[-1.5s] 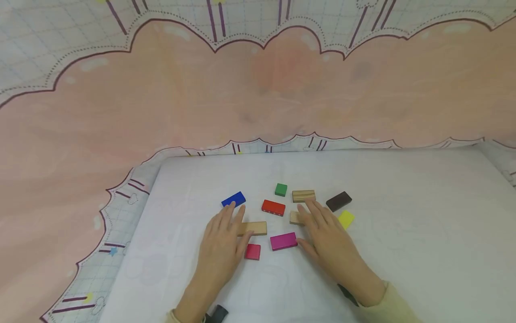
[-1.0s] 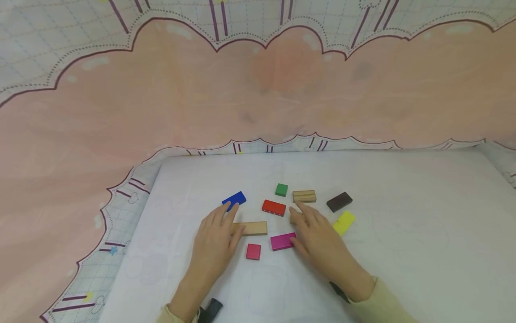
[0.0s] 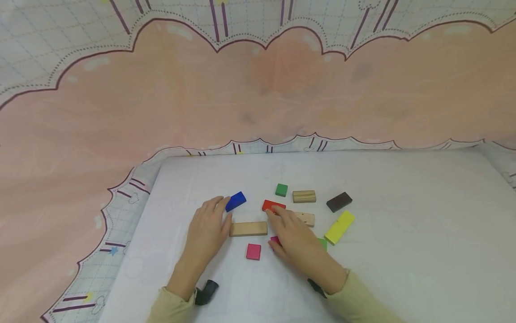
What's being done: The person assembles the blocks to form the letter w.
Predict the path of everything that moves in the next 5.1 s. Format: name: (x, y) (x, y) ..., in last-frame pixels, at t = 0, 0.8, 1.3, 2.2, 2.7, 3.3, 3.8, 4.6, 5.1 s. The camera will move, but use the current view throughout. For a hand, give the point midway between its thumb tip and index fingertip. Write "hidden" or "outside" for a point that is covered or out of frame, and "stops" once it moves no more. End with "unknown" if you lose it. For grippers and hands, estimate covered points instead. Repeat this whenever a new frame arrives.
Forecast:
right hand: (262, 229) (247, 229) (245, 230) (246, 233) (246, 232) (246, 230) (247, 229) stops

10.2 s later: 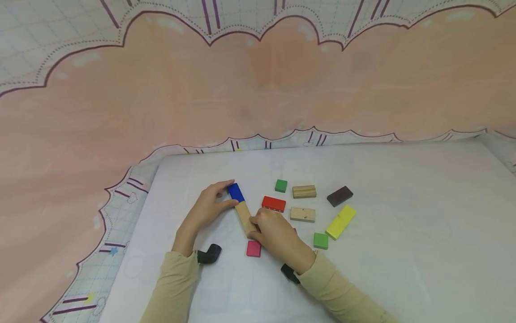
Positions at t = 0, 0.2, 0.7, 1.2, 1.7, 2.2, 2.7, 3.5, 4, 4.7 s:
left hand: (231, 191) (231, 192) (231, 192) (234, 197) (238, 207) (239, 211) (239, 212) unknown
right hand: (244, 229) (244, 229) (243, 230) (244, 231) (243, 242) (244, 248) (245, 249) (247, 245) (251, 241) (252, 240)

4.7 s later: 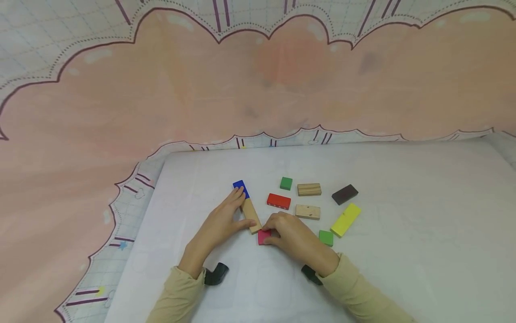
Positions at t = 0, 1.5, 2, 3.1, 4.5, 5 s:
magenta rectangular block: hidden (291, 233) (291, 232) (291, 232) (282, 223) (283, 223)
left hand: (245, 208) (254, 226) (256, 229) (256, 233) stops
right hand: (258, 237) (279, 234) (282, 234) (280, 233) (272, 223) (270, 226)

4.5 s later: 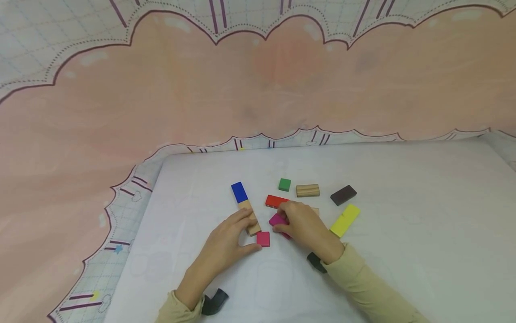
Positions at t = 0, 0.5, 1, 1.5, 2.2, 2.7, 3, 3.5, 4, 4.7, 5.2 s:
magenta rectangular block: (280, 224) (280, 225) (282, 228) (280, 228) (278, 226) (275, 222) (275, 220) (273, 217) stops

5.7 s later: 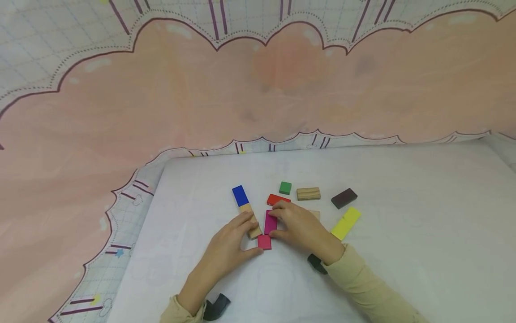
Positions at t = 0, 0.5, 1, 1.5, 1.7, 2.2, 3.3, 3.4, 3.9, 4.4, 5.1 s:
left hand: (255, 238) (256, 236) (264, 235) (267, 236) stops
right hand: (264, 226) (268, 215) (271, 209) (269, 205) (269, 204) (270, 204) (270, 202) (269, 201) (270, 201) (271, 203) (266, 201)

